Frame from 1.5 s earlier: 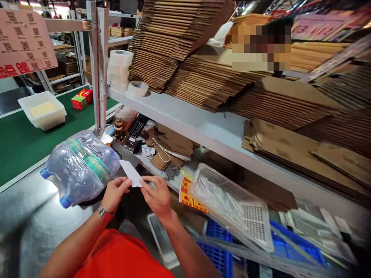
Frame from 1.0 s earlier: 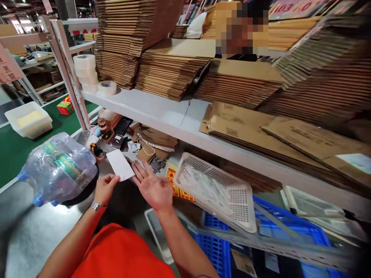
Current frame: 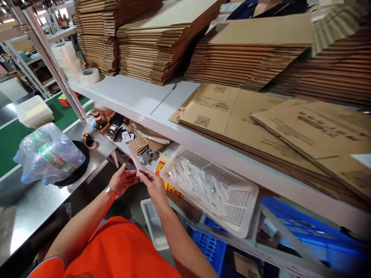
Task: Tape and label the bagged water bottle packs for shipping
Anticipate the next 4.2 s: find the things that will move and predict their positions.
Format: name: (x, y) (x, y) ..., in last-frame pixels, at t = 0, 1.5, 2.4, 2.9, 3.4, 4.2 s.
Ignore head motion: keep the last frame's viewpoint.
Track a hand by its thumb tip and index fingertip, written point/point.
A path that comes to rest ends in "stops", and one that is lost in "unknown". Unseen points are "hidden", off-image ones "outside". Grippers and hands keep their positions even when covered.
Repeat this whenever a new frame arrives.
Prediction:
white shipping label: (132, 158) (89, 175) (34, 166) (32, 155) (47, 152) (51, 151)
left hand: (127, 162)/(135, 172) (89, 175)/(95, 173) (35, 165)/(42, 167) (33, 165)/(34, 162) (55, 157)/(53, 155) (61, 157)/(60, 146)
right hand: (138, 172)/(138, 170) (104, 173)/(105, 168) (62, 163)/(65, 162) (52, 154)/(63, 157) (60, 151)/(67, 155) (63, 152)/(70, 158)

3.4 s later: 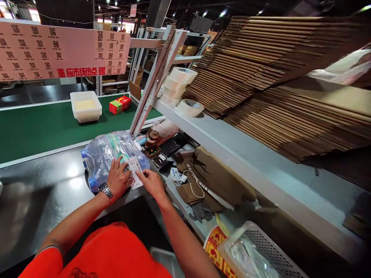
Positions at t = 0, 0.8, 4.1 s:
white shipping label: (134, 171) (138, 172) (140, 178)
left hand: (131, 176)/(130, 173) (137, 179)/(137, 164) (203, 223)/(202, 221)
right hand: (136, 171)/(139, 177) (141, 174)/(143, 184) (215, 225)/(208, 223)

